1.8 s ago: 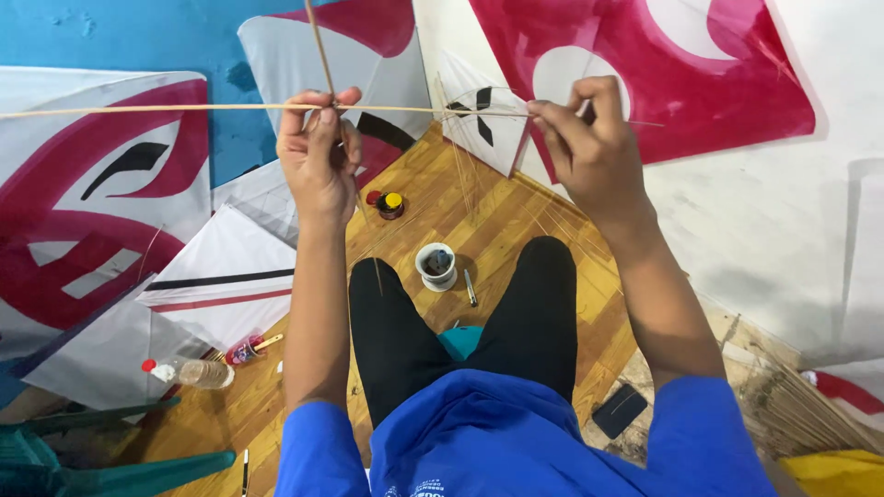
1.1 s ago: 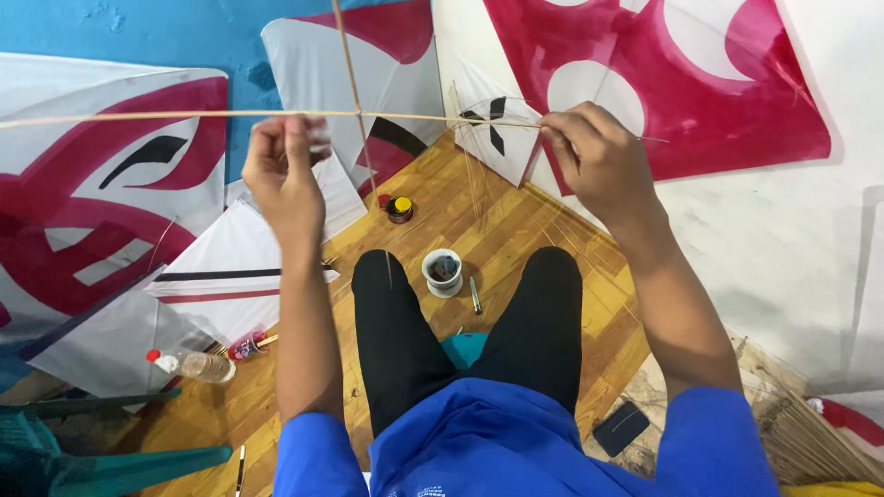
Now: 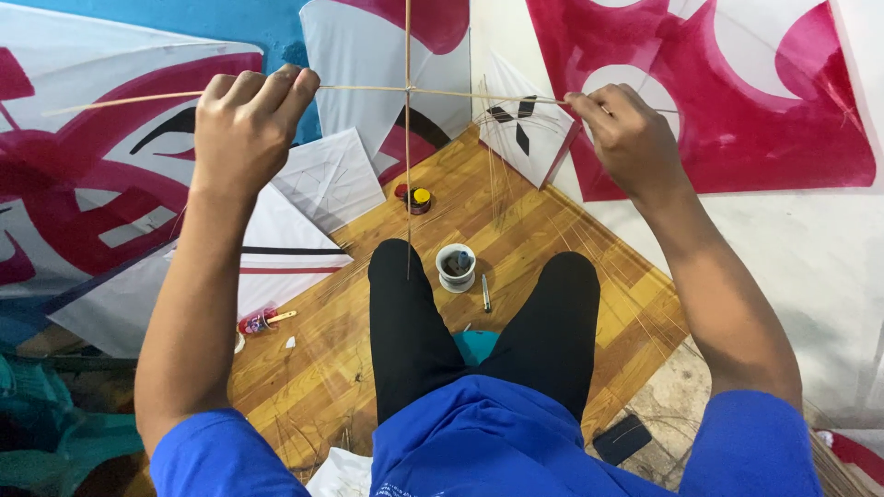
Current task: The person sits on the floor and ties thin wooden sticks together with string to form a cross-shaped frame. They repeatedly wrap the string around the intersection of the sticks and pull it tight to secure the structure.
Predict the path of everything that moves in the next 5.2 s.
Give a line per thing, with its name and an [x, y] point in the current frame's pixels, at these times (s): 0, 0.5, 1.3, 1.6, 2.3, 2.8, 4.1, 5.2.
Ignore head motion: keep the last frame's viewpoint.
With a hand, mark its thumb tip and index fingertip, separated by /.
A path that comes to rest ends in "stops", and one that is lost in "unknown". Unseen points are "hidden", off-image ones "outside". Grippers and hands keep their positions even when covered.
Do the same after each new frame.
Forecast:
cross-shaped bamboo stick kite frame: [409, 88] [401, 87] [391, 81] [403, 77] [385, 83] [375, 90] [334, 89] [427, 181]
left hand: [290, 76]/[305, 73] [281, 75]/[298, 71] [284, 76]/[294, 73] [255, 77]/[277, 63] [248, 87]/[247, 74] [226, 101]/[231, 90] [326, 78]/[348, 85] [462, 200]/[437, 168]
right hand: [588, 105]/[572, 97] [579, 92]/[572, 87] [591, 88]/[580, 69] [598, 88]/[585, 76] [584, 86]/[571, 78] [577, 86]/[569, 77] [590, 96]/[582, 65] [470, 197]/[451, 145]

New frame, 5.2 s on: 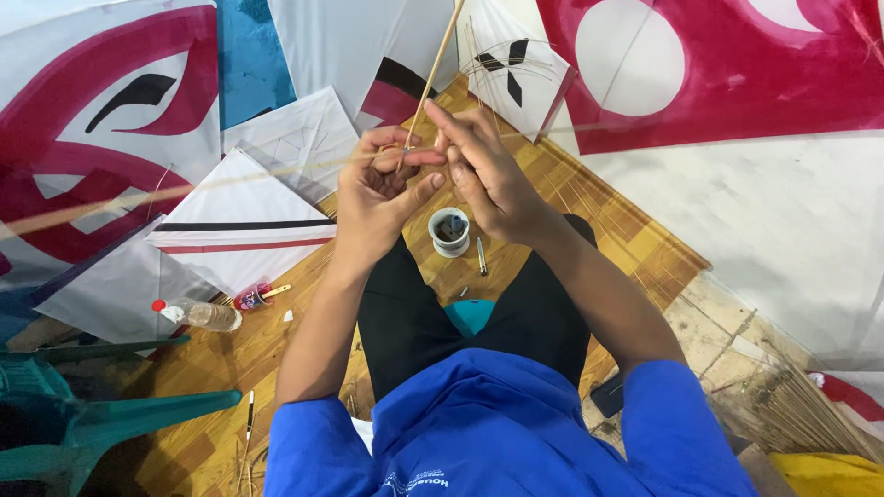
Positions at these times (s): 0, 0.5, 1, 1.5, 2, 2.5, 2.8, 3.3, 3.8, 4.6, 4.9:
cross-shaped bamboo stick kite frame: [406, 149] [398, 155] [289, 164] [240, 197] [231, 207] [248, 211] [269, 226] [284, 248] [279, 250] [275, 251] [261, 255]
left hand: [447, 168]/[417, 133] [438, 172]/[414, 146] [304, 160]/[313, 155] [252, 190]/[263, 185] [238, 202]/[249, 195] [260, 206]/[269, 204] [273, 234]/[268, 245] [483, 229]/[486, 224] [486, 233]/[492, 231] [479, 238]/[481, 240] [476, 239]/[479, 244]
right hand: [455, 165]/[430, 105] [448, 176]/[435, 156] [559, 135]/[558, 131] [552, 154]/[548, 152] [542, 166]/[540, 167] [529, 174]/[528, 172] [513, 191]/[512, 192] [500, 224]/[498, 222] [501, 231]/[498, 231] [498, 234]/[497, 231] [495, 240]/[492, 239]

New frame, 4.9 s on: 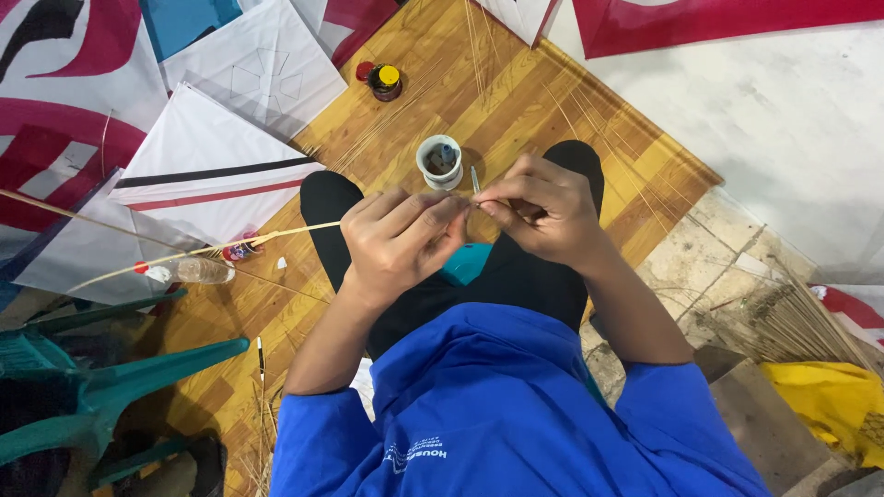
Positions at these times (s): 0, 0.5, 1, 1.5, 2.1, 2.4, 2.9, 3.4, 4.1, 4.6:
cross-shaped bamboo stick kite frame: [186, 253] [189, 253] [173, 259] [175, 258] [173, 241] [179, 235] [159, 261] [181, 242] [156, 260] [178, 238]
left hand: [456, 205]/[460, 209] [461, 208]/[459, 214] [457, 210]/[460, 212] [456, 207]/[459, 209] [466, 213]/[466, 219] [462, 215]/[466, 221] [462, 216]/[461, 210] [466, 217]/[466, 214] [458, 213]/[456, 211] [464, 223]/[470, 217]

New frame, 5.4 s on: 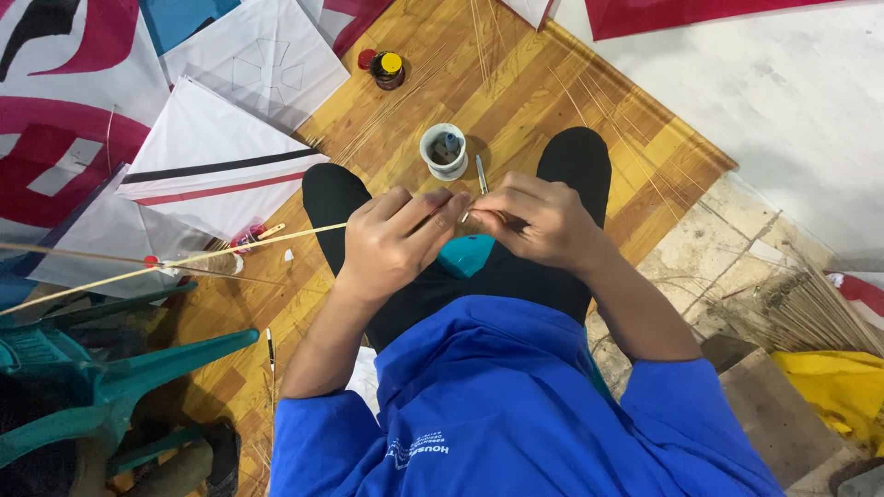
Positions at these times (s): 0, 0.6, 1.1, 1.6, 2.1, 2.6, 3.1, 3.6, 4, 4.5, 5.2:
cross-shaped bamboo stick kite frame: [159, 265] [167, 248] [161, 266] [165, 248] [161, 264] [172, 247] [173, 255] [139, 250] [177, 243] [152, 268] [238, 230]
left hand: [454, 209]/[461, 202] [454, 216]/[465, 206] [449, 212]/[455, 202] [450, 222]/[459, 211] [447, 217]/[456, 204] [453, 216]/[456, 210] [447, 208]/[455, 204] [450, 219]/[454, 206] [451, 213]/[458, 204] [447, 200]/[448, 193] [433, 182]/[441, 174]
right hand: [476, 209]/[475, 212] [475, 190]/[473, 192] [469, 213]/[470, 214] [475, 190]/[470, 189] [470, 215]/[469, 221] [474, 196]/[470, 197] [469, 212]/[468, 215] [473, 201]/[476, 205] [469, 203]/[467, 190] [470, 195]/[463, 190] [491, 177]/[484, 166]

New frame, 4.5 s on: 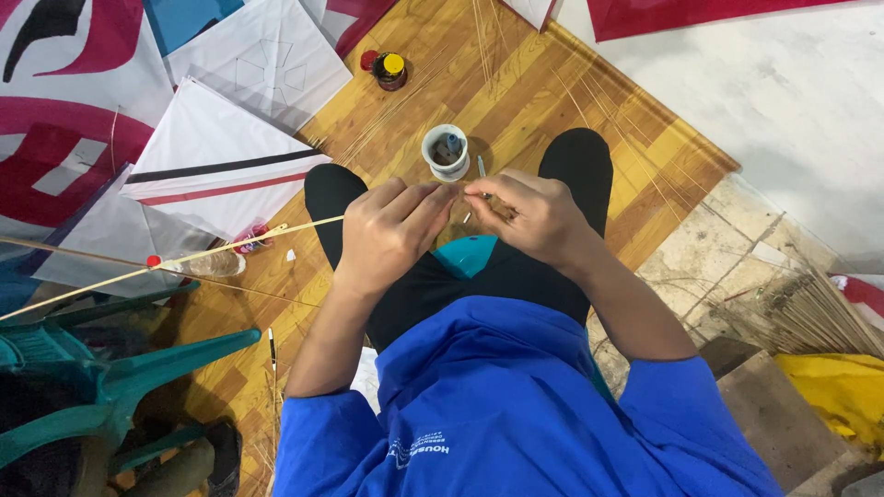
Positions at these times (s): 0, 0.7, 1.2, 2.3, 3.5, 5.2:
cross-shaped bamboo stick kite frame: [155, 266] [240, 228] [297, 146] [289, 158] [129, 13] [15, 17]
left hand: [448, 199]/[450, 192] [434, 181]/[442, 174] [327, 195]/[282, 183] [294, 157]/[309, 150] [122, 3]/outside unknown
right hand: [472, 194]/[464, 189] [493, 176]/[485, 165] [570, 121]/[565, 122] [623, 183]/[618, 184] [516, 118]/[501, 117] [483, 175]/[472, 187]

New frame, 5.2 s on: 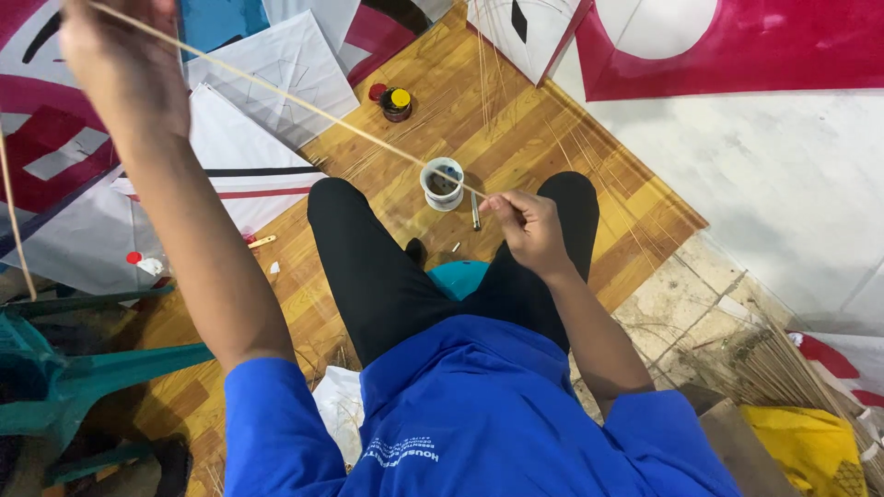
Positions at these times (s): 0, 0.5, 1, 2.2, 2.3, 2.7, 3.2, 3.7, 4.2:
cross-shaped bamboo stick kite frame: [97, 8] [152, 35] [86, 106] [68, 157] [65, 155] [61, 155] [55, 156] [55, 154] [73, 127]
right hand: [492, 201]/[481, 212] [484, 193]/[475, 204] [483, 190]/[468, 197] [496, 191]/[472, 196] [494, 188]/[470, 191] [494, 190]/[469, 195] [487, 196]/[463, 202] [486, 197]/[460, 202] [484, 215]/[470, 211]

